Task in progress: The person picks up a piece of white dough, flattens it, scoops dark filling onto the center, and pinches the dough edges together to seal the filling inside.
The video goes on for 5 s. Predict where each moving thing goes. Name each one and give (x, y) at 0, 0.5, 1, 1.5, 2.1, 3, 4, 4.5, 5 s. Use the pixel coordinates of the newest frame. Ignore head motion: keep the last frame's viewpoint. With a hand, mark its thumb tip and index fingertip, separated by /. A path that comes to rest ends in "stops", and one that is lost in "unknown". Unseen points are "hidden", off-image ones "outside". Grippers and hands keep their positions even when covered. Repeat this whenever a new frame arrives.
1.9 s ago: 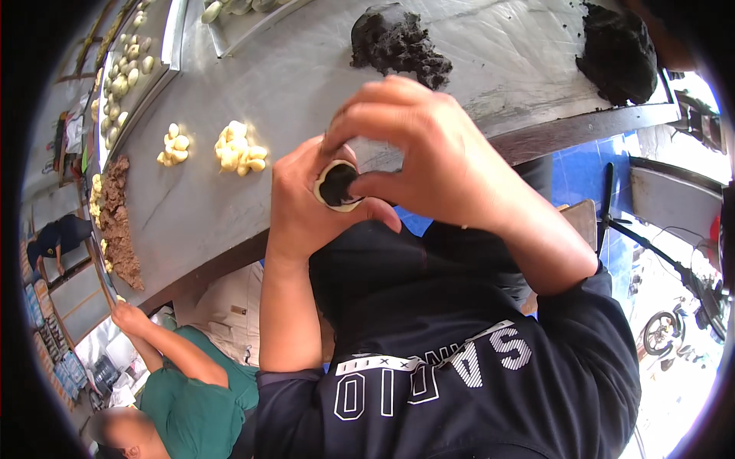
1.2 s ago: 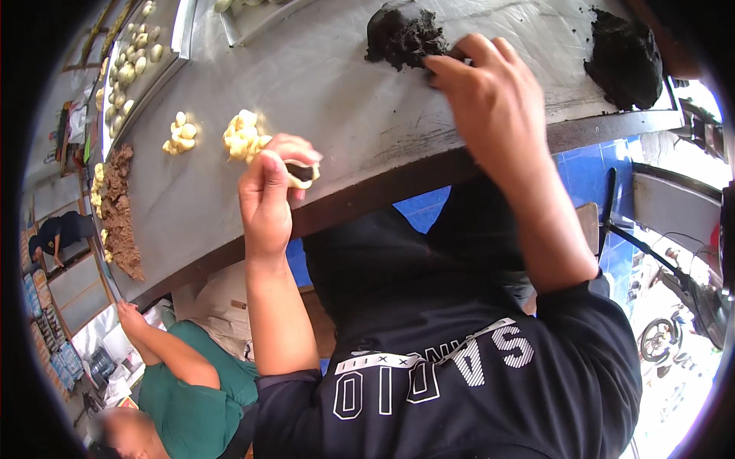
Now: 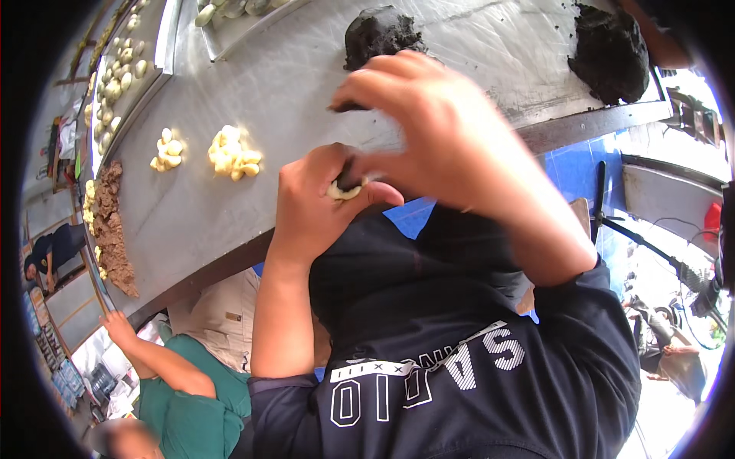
white dough piece: (345, 189) (304, 176) (323, 154) (331, 172) (324, 177) (330, 177) hidden hidden hidden
white dough piece: hidden hidden hidden hidden hidden hidden (303, 165) (310, 167) (317, 170)
small portion of dark filling: (347, 179) (310, 170) hidden hidden hidden hidden hidden hidden hidden
small portion of dark filling: hidden hidden hidden hidden (386, 106) (418, 87) (402, 88) (413, 96) (394, 97)
left hand: (396, 198)/(352, 175) (354, 170)/(333, 184) (336, 166)/(342, 147) (337, 177)/(331, 127) (320, 189)/(310, 162) (327, 142)/(310, 148) (310, 165)/(296, 148) (375, 52)/(366, 60) (325, 48)/(321, 47)
right hand: (367, 137)/(358, 99) (426, 86)/(420, 84) (402, 129)/(404, 126) (391, 67)/(379, 62) (405, 123)/(374, 102) (435, 111)/(417, 93) (405, 111)/(402, 89) (428, 116)/(419, 91) (408, 108)/(402, 86)

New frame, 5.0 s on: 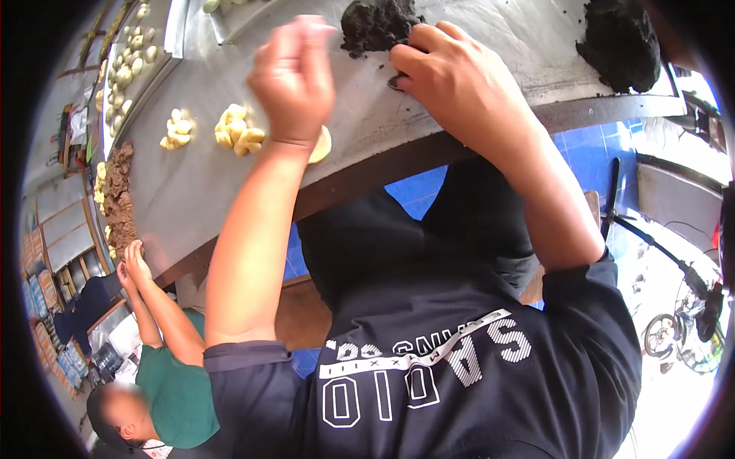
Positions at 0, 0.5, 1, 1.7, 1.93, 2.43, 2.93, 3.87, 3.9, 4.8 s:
white dough piece: (320, 143) (314, 139) (317, 136) (340, 143) (325, 138) (330, 140) (348, 161) hidden hidden hidden
small portion of dark filling: (400, 76) (415, 94) (332, 136) (339, 142) (324, 138) (323, 136) (348, 153) hidden hidden hidden
mound of dark filling: (378, 24) (378, 24) (378, 24) (378, 24) (378, 24) (378, 24) (378, 24) (407, 55) (415, 52) (364, 81)
left hand: (329, 27)/(326, 27) (298, 137)/(289, 120) (341, 136)/(333, 112) (394, 174)/(354, 134) (343, 156)/(346, 125) (355, 135)/(350, 132) (405, 192)/(356, 150) (275, 135)/(299, 160) (261, 133)/(295, 160) (224, 141)/(269, 162)
right hand: (414, 87)/(408, 65) (426, 117)/(406, 91) (363, 148)/(342, 119) (408, 87)/(398, 50) (446, 80)/(434, 68) (417, 100)/(413, 85) (376, 154)/(366, 126) (427, 57)/(399, 29) (418, 48)/(389, 17) (395, 113)/(380, 105)

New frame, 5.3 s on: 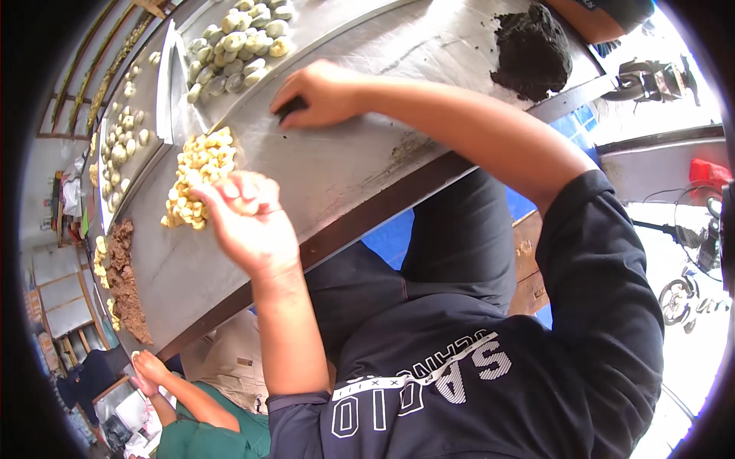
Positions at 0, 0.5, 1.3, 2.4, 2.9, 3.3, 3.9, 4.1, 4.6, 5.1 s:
white dough piece: hidden (298, 201) (306, 216) (309, 215) hidden hidden hidden hidden hidden hidden
white dough piece: hidden hidden hidden hidden hidden (230, 217) (293, 207) (295, 207) (294, 212) (294, 217)
small portion of dark filling: hidden hidden hidden (365, 155) (356, 146) (358, 137) (375, 147) stops
left hand: (190, 195)/(230, 196) (306, 201)/(292, 172) (301, 212)/(290, 182) (304, 178)/(291, 176) (228, 213)/(213, 210) (239, 227)/(232, 218) (297, 221)/(277, 201) (317, 235)/(303, 203) (346, 148)/(331, 155) (284, 217)/(268, 204)
right hand: (285, 130)/(274, 113) (409, 53)/(402, 39) (374, 160)/(358, 147) (378, 162)/(357, 149) (373, 154)/(351, 142) (372, 141)/(358, 131) (384, 153)/(366, 136) (394, 153)/(379, 131) (389, 152)/(379, 132) (389, 161)/(379, 143)

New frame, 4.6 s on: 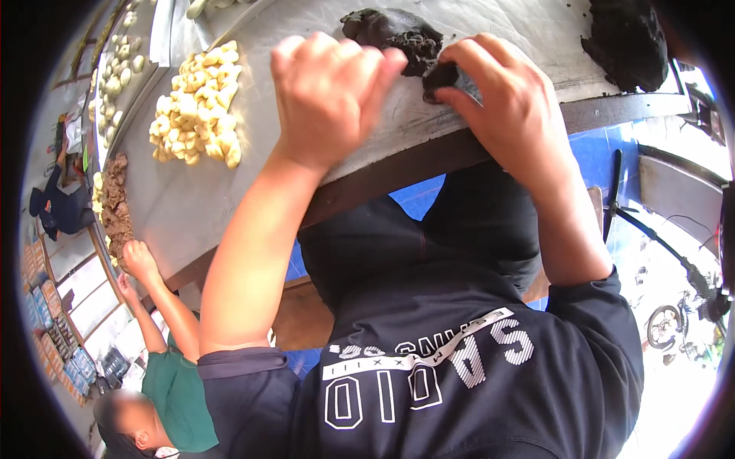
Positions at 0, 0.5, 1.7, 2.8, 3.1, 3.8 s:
white dough piece: (312, 144) (311, 149) (346, 171) (324, 152) (339, 169) (312, 163)
small portion of dark filling: (440, 78) (440, 85) (345, 169) (324, 150) (338, 164) hidden
left hand: (397, 72)/(374, 78) (298, 148)/(279, 131) (400, 212)/(361, 151) (384, 183)/(344, 146) (392, 179)/(347, 158) (368, 156)/(343, 165)
right hand: (452, 90)/(445, 62) (450, 101)/(443, 76) (370, 155)/(337, 114) (393, 103)/(386, 65) (356, 148)/(330, 96) (414, 100)/(395, 90)

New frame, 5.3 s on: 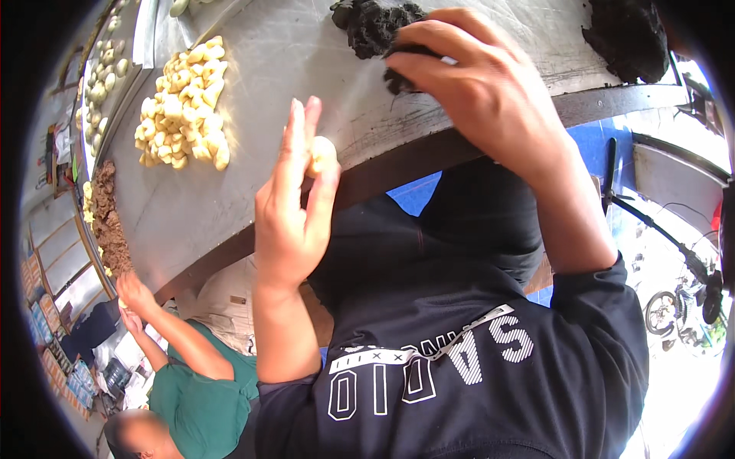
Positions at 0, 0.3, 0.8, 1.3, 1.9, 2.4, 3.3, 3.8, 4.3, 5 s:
white dough piece: hidden hidden hidden hidden (212, 164) (201, 198) (290, 139) (289, 136) stops
small portion of dark filling: (404, 71) (413, 69) (398, 72) (393, 110) (449, 84) (432, 78) (413, 73) (418, 76) (444, 83) (317, 134)
left hand: (346, 165)/(308, 110) (322, 156)/(308, 152) (323, 148)/(304, 151) (310, 127)/(298, 136) (220, 167)/(204, 170) (186, 197)/(175, 185) (296, 152)/(288, 121) (382, 35)/(353, 47) (261, 119)/(249, 116) (320, 138)/(301, 104)
right hand: (422, 87)/(397, 58) (437, 93)/(413, 71) (425, 91)/(395, 74) (420, 111)/(390, 93) (478, 94)/(446, 78) (449, 101)/(431, 67) (432, 91)/(414, 74) (426, 88)/(436, 75) (453, 87)/(446, 59) (349, 136)/(320, 109)

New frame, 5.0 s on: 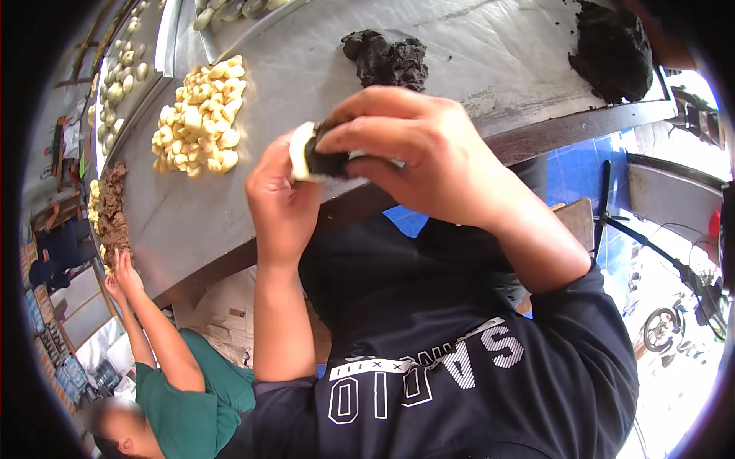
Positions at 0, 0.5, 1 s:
white dough piece: (304, 153) (341, 183) (312, 170)
small portion of dark filling: (328, 154) (340, 185) (313, 170)
left hand: (329, 158)/(314, 126) (390, 220)/(362, 169) (309, 159)/(339, 156)
right hand: (355, 157)/(332, 132) (356, 167)/(328, 119) (426, 105)/(398, 70)

